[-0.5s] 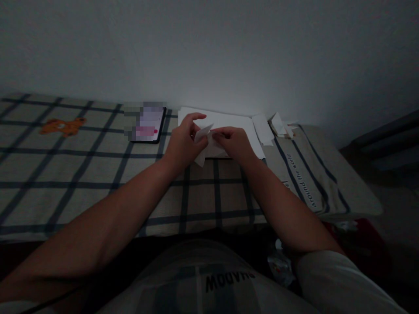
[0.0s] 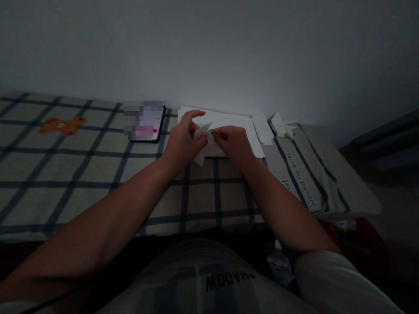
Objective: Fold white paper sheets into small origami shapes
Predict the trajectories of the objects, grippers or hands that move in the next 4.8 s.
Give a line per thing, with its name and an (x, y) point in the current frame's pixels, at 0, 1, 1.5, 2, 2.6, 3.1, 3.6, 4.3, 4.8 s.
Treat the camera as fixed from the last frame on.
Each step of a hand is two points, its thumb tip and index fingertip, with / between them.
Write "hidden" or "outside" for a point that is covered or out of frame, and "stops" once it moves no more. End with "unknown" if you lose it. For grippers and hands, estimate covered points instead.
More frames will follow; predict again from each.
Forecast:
left hand: (204, 139)/(204, 116) (203, 139)/(203, 114) (205, 139)/(205, 115) (205, 140)/(206, 115) (197, 133)/(193, 111) (201, 135)/(198, 112) (202, 136)/(200, 112) (207, 138)/(202, 113) (208, 137)/(209, 130)
right hand: (212, 134)/(211, 140) (212, 132)/(211, 139) (207, 137)/(211, 139) (207, 139)/(210, 143) (218, 120)/(211, 126) (212, 126)/(211, 136) (209, 132)/(209, 137) (210, 133)/(211, 137) (210, 136)/(211, 141)

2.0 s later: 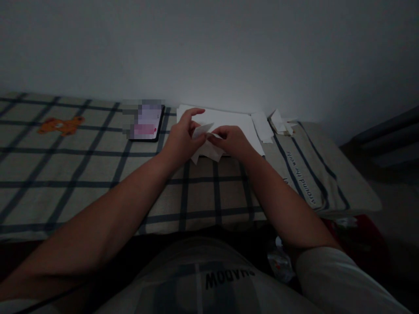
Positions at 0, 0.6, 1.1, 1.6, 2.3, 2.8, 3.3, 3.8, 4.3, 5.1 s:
partly folded white origami paper: (206, 145) (205, 137) (204, 139) (203, 140) (205, 143) (205, 146) (203, 148) (202, 147) (202, 152) (201, 151)
left hand: (204, 138)/(204, 113) (196, 132)/(192, 110) (200, 134)/(197, 110) (201, 134)/(199, 110) (206, 136)/(200, 112) (207, 135)/(208, 128) (210, 132)/(206, 137) (210, 129)/(207, 130) (209, 132)/(206, 134) (208, 128)/(203, 132)
right hand: (206, 138)/(209, 142) (216, 118)/(210, 125) (210, 124)/(210, 134) (207, 130)/(208, 135) (208, 131)/(209, 135) (208, 134)/(209, 140) (208, 135)/(208, 142) (206, 135)/(209, 139) (206, 138)/(210, 141) (205, 139)/(209, 142)

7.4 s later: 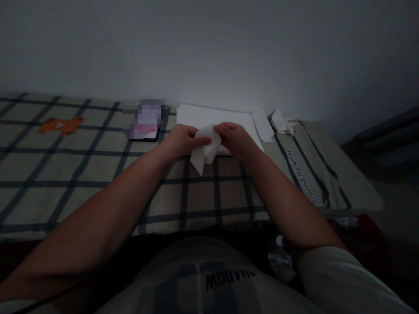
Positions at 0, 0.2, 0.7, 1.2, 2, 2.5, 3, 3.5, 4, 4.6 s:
partly folded white origami paper: (206, 147) (206, 148) (204, 143) (204, 146) (204, 140) (204, 140) (204, 136) (210, 136) (209, 143) (209, 139)
left hand: (210, 142)/(203, 146) (211, 144)/(204, 147) (207, 138)/(202, 141) (209, 142)/(202, 146) (205, 133)/(202, 136) (204, 133)/(202, 137) (199, 125)/(197, 128) (201, 117)/(201, 120) (206, 134)/(205, 137) (206, 132)/(205, 129)
right hand: (212, 127)/(216, 134) (210, 125)/(215, 134) (213, 123)/(214, 135) (211, 131)/(213, 135) (212, 131)/(213, 135) (212, 131)/(214, 137) (218, 121)/(212, 124) (216, 126)/(218, 133) (212, 134)/(207, 119) (210, 131)/(220, 131)

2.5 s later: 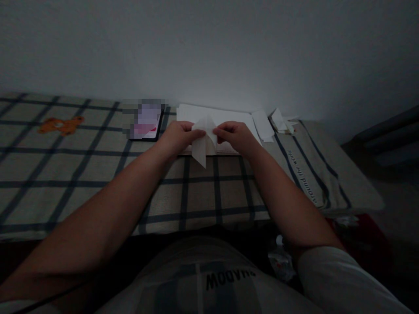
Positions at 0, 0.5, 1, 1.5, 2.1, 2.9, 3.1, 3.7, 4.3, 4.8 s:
partly folded white origami paper: (204, 140) (204, 136) (210, 135) (209, 143) (209, 139) (205, 125) (205, 124) (203, 122) stops
left hand: (204, 133)/(202, 137) (199, 125)/(197, 128) (201, 117)/(201, 120) (206, 134)/(205, 137) (206, 131)/(205, 129) (203, 125)/(200, 126) (203, 123)/(201, 123) (201, 124)/(199, 125) stops
right hand: (212, 131)/(214, 136) (218, 121)/(212, 124) (216, 126)/(218, 133) (212, 134)/(207, 118) (210, 131)/(220, 130) (213, 123)/(216, 124) (215, 123)/(216, 126) (214, 129)/(211, 128) stops

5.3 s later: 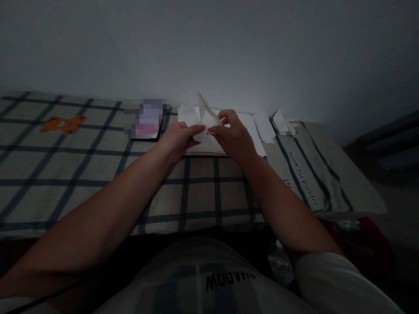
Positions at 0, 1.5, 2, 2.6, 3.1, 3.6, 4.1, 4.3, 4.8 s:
left hand: (206, 128)/(205, 125) (203, 129)/(200, 126) (200, 128)/(197, 130) (202, 126)/(202, 128) (207, 129)/(204, 128) (203, 129)/(198, 124) (204, 129)/(201, 124) (206, 130)/(202, 127) (206, 130)/(202, 127)
right hand: (214, 133)/(207, 130) (211, 135)/(204, 128) (207, 139)/(200, 132) (214, 122)/(206, 126) (211, 124)/(207, 131) (216, 116)/(208, 129) (207, 126)/(208, 124) (209, 123)/(211, 122) (210, 128)/(211, 127)

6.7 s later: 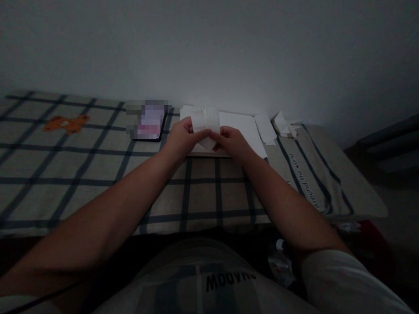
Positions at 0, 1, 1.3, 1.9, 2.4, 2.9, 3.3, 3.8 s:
partly folded white origami paper: (206, 126) (208, 137) (209, 140) (206, 133) (204, 131) (203, 129) (201, 126) (209, 137)
left hand: (210, 132)/(207, 126) (211, 136)/(208, 139) (212, 137)/(206, 141) unknown
right hand: (208, 132)/(213, 140) (211, 129)/(220, 138) (210, 130)/(222, 140) (209, 132)/(214, 142) (208, 133)/(214, 142) (208, 130)/(215, 143) (211, 129)/(216, 136) (213, 133)/(216, 135)

